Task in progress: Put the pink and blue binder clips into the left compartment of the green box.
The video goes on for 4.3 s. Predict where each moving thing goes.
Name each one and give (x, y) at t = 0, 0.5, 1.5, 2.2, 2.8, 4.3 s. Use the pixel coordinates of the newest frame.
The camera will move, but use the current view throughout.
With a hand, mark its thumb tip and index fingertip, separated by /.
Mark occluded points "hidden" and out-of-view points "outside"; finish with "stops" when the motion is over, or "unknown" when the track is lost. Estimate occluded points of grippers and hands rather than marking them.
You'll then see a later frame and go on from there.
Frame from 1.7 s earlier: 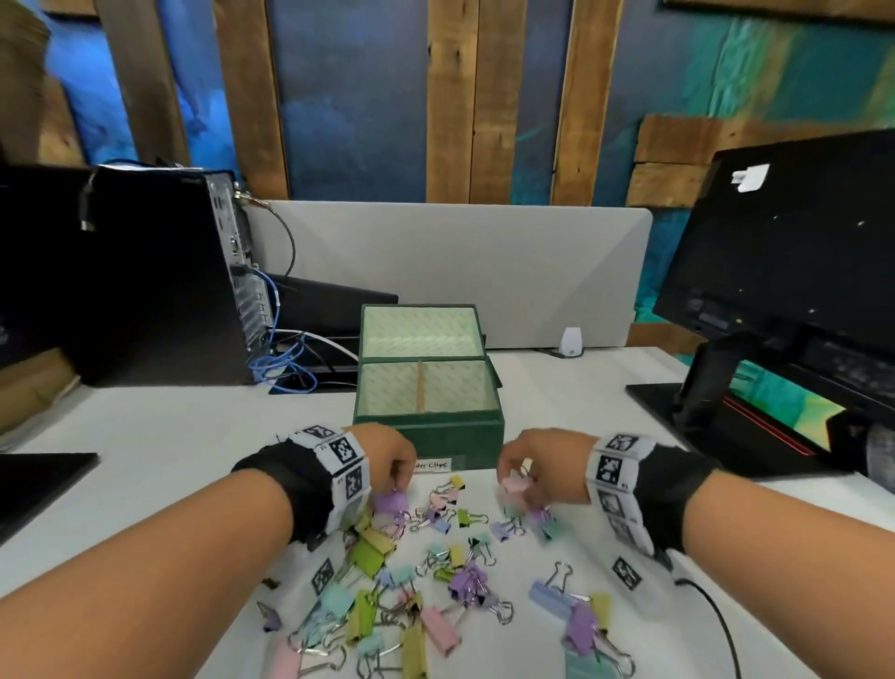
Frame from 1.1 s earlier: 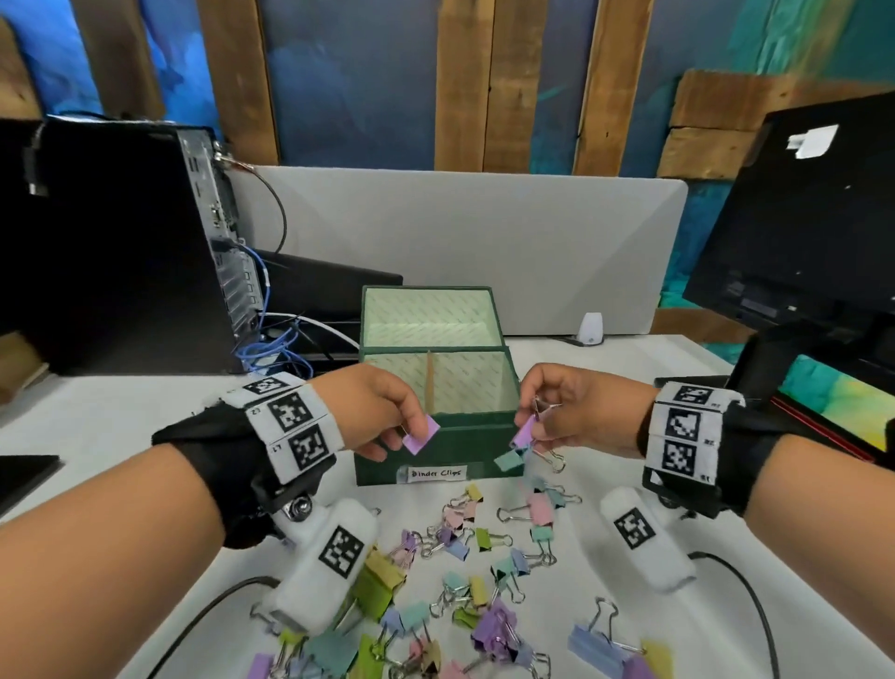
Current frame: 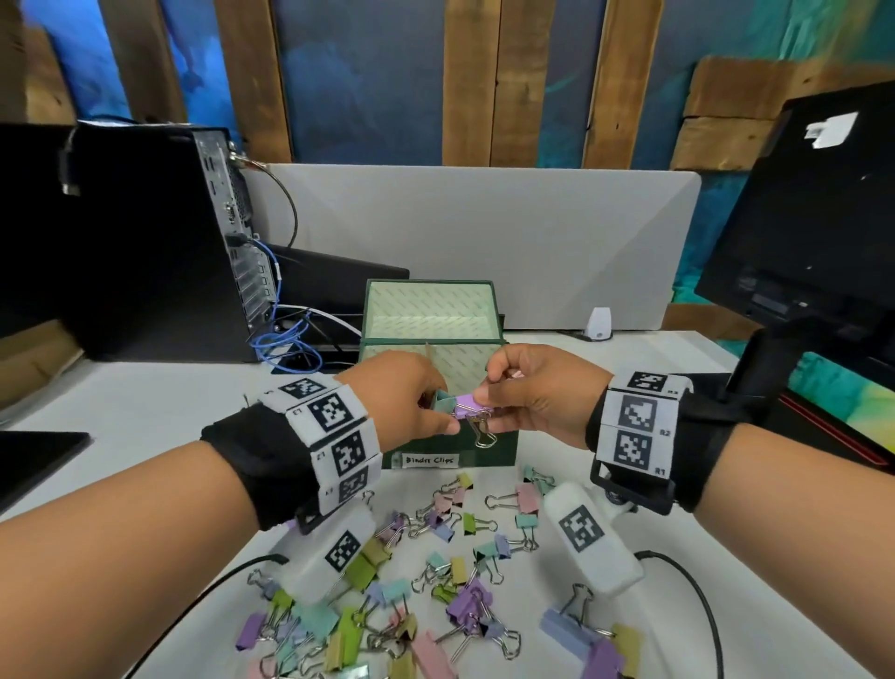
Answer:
purple binder clip: (470, 406) (450, 394) (457, 393) (449, 362) (419, 385) (393, 474)
small teal binder clip: (445, 405) (425, 393) (427, 382) (423, 351) (395, 371) (359, 351)
left hand: (464, 421)/(434, 404) (452, 405)/(433, 387) (447, 395)/(441, 376) (399, 368)/(404, 351) (396, 378)/(399, 362) (370, 366)/(360, 352)
right hand: (475, 399)/(490, 382) (453, 383)/(475, 372) (447, 389)/(451, 405) (438, 355)/(449, 370) (411, 376)/(414, 392) (396, 355)/(394, 369)

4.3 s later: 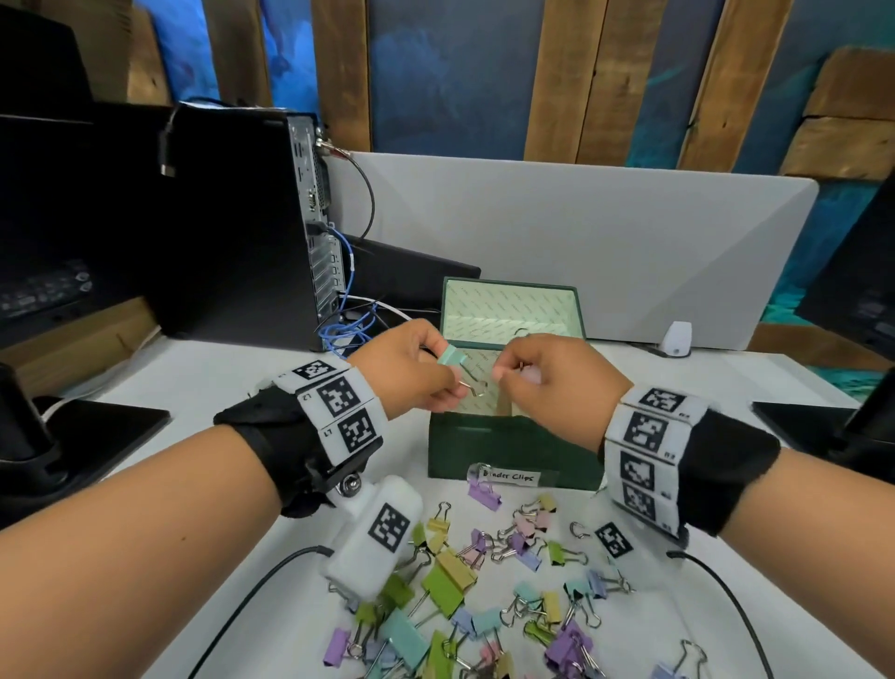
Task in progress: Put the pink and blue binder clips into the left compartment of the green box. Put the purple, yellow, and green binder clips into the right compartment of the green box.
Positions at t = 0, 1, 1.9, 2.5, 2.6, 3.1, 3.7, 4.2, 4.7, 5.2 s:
small purple binder clip: hidden hidden hidden hidden (354, 547) (354, 547) (357, 537) (382, 526) (520, 367) hidden
left hand: (461, 374)/(455, 359) (467, 405)/(482, 369) (416, 528)/(429, 509) (474, 370)/(474, 353) (480, 349)/(477, 332) (370, 538)/(386, 498) (364, 557)/(388, 509) (373, 546)/(393, 530) (519, 381)/(531, 365) (518, 401)/(526, 386)
right hand: (493, 366)/(488, 379) (500, 483)/(481, 485) (590, 522)/(554, 510) (541, 538)/(499, 517) (544, 536)/(507, 516) (560, 547)/(542, 538) (556, 396)/(542, 379) (547, 595)/(497, 579) (583, 551)/(561, 546) (582, 369)/(573, 366)

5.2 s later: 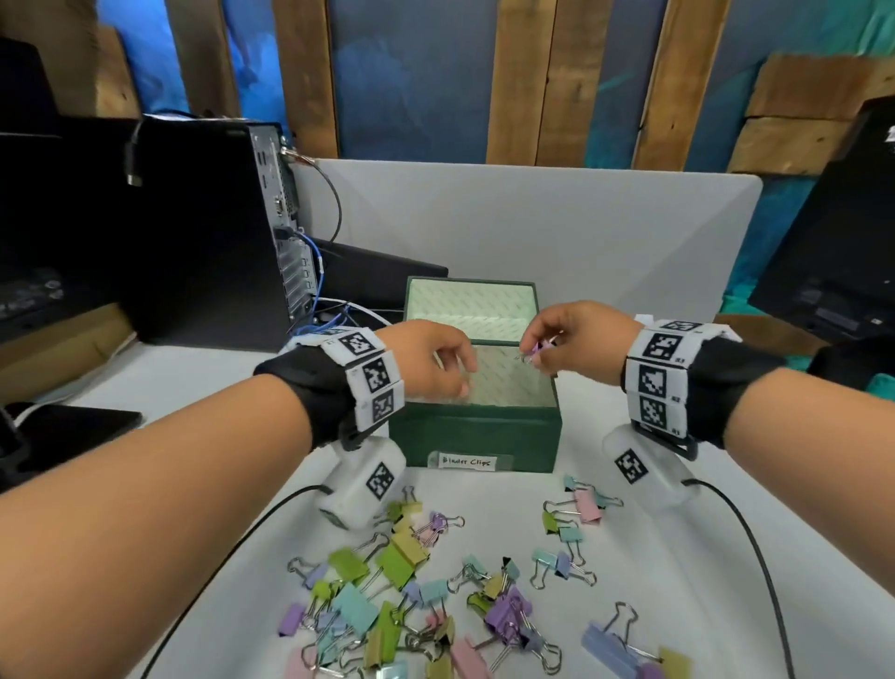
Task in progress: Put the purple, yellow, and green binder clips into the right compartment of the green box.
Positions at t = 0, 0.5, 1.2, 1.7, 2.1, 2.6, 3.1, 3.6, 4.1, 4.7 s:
small green binder clip: (550, 521) (550, 521) (550, 521) (550, 521) (550, 521) (550, 521) (550, 521) (544, 533) (550, 494) (510, 365)
left hand: (468, 388)/(476, 374) (383, 524)/(432, 477) (422, 545)/(435, 519) (417, 533)/(427, 517) (477, 430)/(480, 416) (517, 376)/(524, 361) (488, 488)/(512, 477) (511, 529)/(541, 516) (515, 494)/(523, 479) (495, 368)/(497, 346)
right hand: (529, 357)/(519, 354) (481, 418)/(467, 416) (546, 562)/(522, 545) (542, 561)/(509, 542) (549, 542)/(537, 541) (574, 431)/(571, 432) (545, 361)/(534, 364) (600, 514)/(546, 472) (608, 504)/(592, 497) (516, 348)/(513, 336)

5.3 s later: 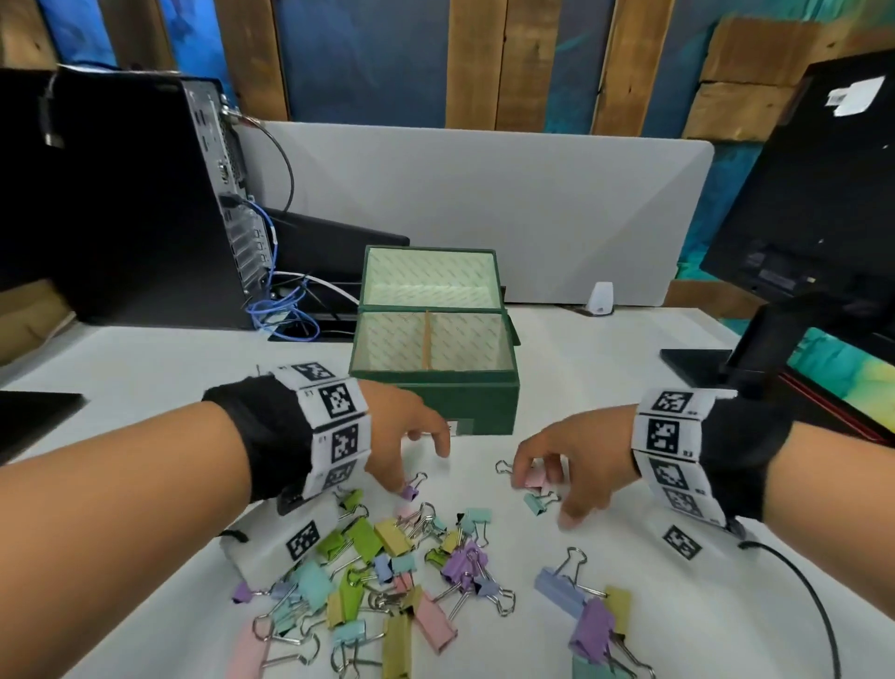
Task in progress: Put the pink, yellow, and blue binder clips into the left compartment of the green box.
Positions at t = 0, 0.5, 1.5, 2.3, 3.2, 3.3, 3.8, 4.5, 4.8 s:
medium pink binder clip: (536, 477) (464, 472) (468, 472) (468, 472) (495, 477) (500, 473) (500, 475) (434, 408) (421, 392)
medium yellow binder clip: (393, 538) (393, 538) (393, 538) (402, 479) (415, 499) (414, 499) (399, 471) hidden hidden
left hand: (414, 491)/(451, 452) (412, 508)/(456, 497) (411, 503)/(436, 499) (415, 449)/(423, 432) (418, 519)/(435, 499) (422, 521)/(433, 495) (413, 456)/(422, 458) (429, 385)/(422, 367) (415, 364)/(405, 343)
right hand: (561, 529)/(514, 494) (491, 540)/(442, 513) (526, 466)/(516, 465) (493, 446)/(467, 437) (499, 483)/(472, 467) (504, 480)/(480, 466) (505, 479)/(503, 465) (435, 419)/(441, 403) (425, 381)/(427, 371)

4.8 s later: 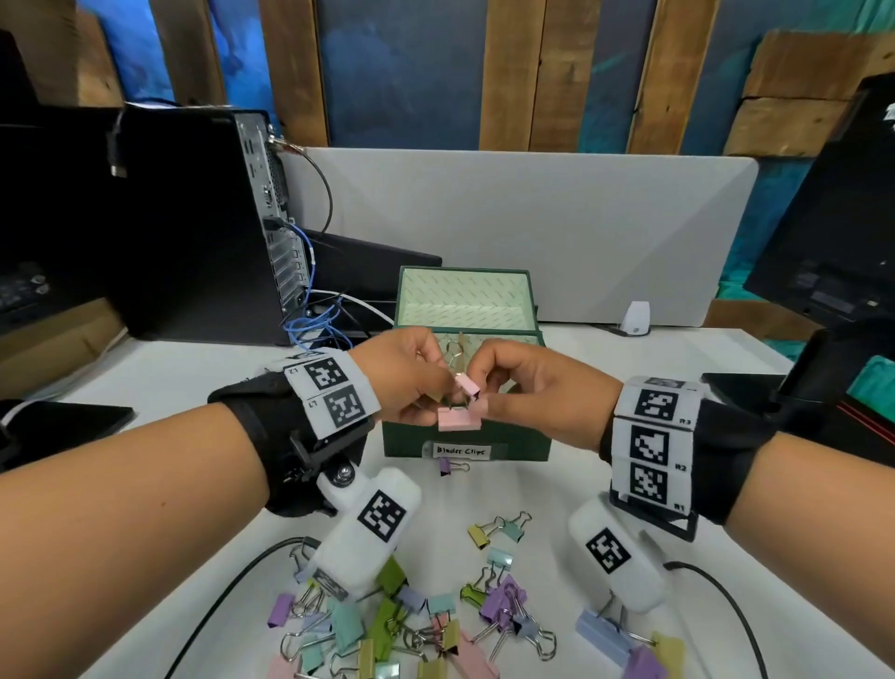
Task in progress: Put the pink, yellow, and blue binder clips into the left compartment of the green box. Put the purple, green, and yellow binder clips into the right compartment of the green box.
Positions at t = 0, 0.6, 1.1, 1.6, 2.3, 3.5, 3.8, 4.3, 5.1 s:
large pink binder clip: outside outside outside outside outside outside outside outside (401, 672)
large pink binder clip: (473, 661) (473, 661) (473, 661) (473, 661) (473, 661) (473, 661) (473, 661) (473, 661) (485, 623)
large blue binder clip: (604, 637) (604, 637) (604, 637) (604, 637) (604, 637) (604, 637) (604, 637) (581, 611) (550, 576)
large purple binder clip: (643, 665) (643, 665) (643, 665) (643, 665) (643, 665) (643, 665) (643, 665) (643, 665) (568, 602)
large yellow binder clip: (668, 654) (668, 654) (668, 654) (668, 654) (668, 654) (668, 654) (668, 654) (668, 654) (616, 636)
large teal binder clip: outside outside outside outside outside outside outside outside (542, 628)
small purple binder clip: (445, 465) (445, 465) (445, 472) (502, 499) hidden hidden hidden hidden hidden
small yellow binder clip: (478, 536) (478, 536) (478, 536) (478, 536) (454, 523) hidden hidden hidden hidden
small teal binder clip: (513, 531) (513, 531) (513, 531) (513, 531) (530, 510) hidden hidden hidden hidden
small green binder clip: hidden (385, 526) (385, 526) (385, 526) (449, 499) (489, 367) hidden hidden hidden
large green binder clip: (384, 627) (384, 627) (384, 627) (384, 627) (384, 627) (384, 627) (384, 627) (384, 627) (432, 619)
large teal binder clip: (347, 624) (347, 624) (347, 624) (347, 624) (347, 624) (347, 624) (347, 624) (347, 624) (398, 577)
left hand: (451, 389)/(442, 369) (432, 342)/(422, 333) (412, 401)/(421, 386) (388, 539)/(429, 519) (461, 514)/(490, 494) (507, 350)/(513, 334) (464, 397)/(477, 378) outside/(395, 525) (389, 652)/(442, 525)
right hand: (463, 408)/(466, 400) (500, 367)/(489, 363) (489, 473)/(430, 463) (513, 541)/(463, 506) (527, 529)/(510, 518) (517, 556)/(463, 534) (495, 572)/(441, 563) outside/(448, 580) (553, 663)/(473, 554)

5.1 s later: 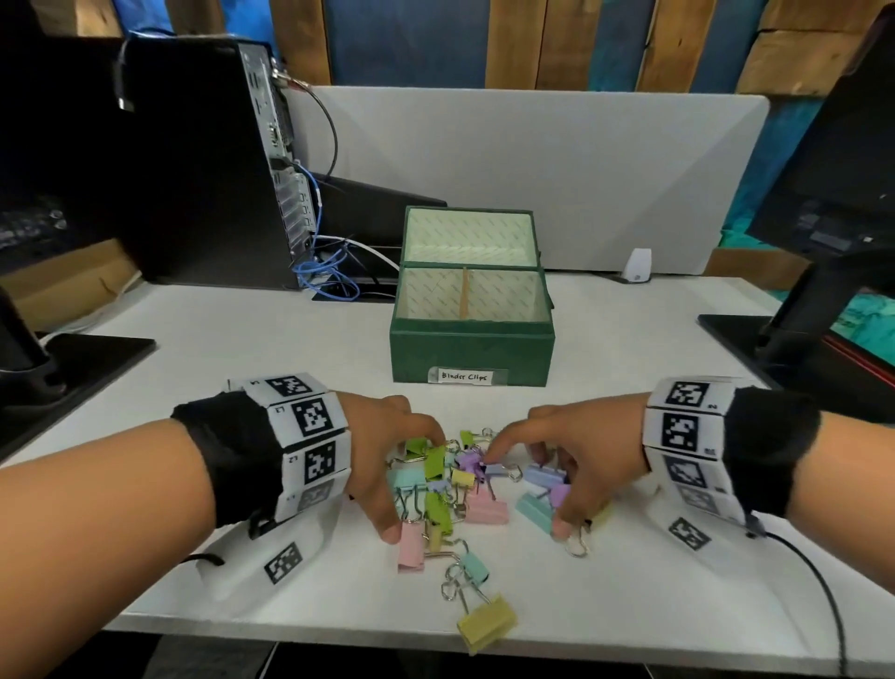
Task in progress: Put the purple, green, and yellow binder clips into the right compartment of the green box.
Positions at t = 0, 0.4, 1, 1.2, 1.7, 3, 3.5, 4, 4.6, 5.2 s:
large yellow binder clip: (487, 623) (487, 623) (492, 616) (470, 549) (458, 523) stops
large pink binder clip: (411, 546) (416, 549) (416, 549) (411, 522) (410, 514) stops
large pink binder clip: (485, 510) (488, 463) (483, 454) stops
large blue binder clip: (544, 476) (527, 418) (528, 413) (528, 411) (528, 407) hidden hidden hidden hidden hidden
large purple binder clip: (559, 494) (539, 431) stops
large yellow binder clip: (600, 515) (574, 455) (576, 450) (577, 448) (579, 443) (579, 443) (579, 443) (579, 443) (579, 443) hidden
large teal binder clip: (536, 512) (514, 454) stops
large green binder clip: (438, 510) (456, 493) (459, 487) (460, 485) (460, 481) (455, 474) stops
large teal binder clip: (407, 475) (410, 447) hidden hidden hidden (402, 441) stops
left hand: (401, 530)/(447, 435) (404, 476)/(438, 401) (484, 585)/(521, 473) (468, 517)/(502, 434) (467, 506)/(506, 505) (378, 382)/(397, 408) (368, 429)/(401, 402) (360, 438)/(373, 424) (363, 424)/(355, 411) (363, 412)/(361, 410)
right hand: (544, 535)/(475, 455) (518, 452)/(487, 401) (537, 477)/(502, 418) (543, 465)/(512, 414) (552, 419)/(511, 397) (538, 404)/(525, 415) (509, 405)/(478, 380) (495, 421)/(468, 402) (488, 424)/(482, 407) (498, 416)/(494, 399)

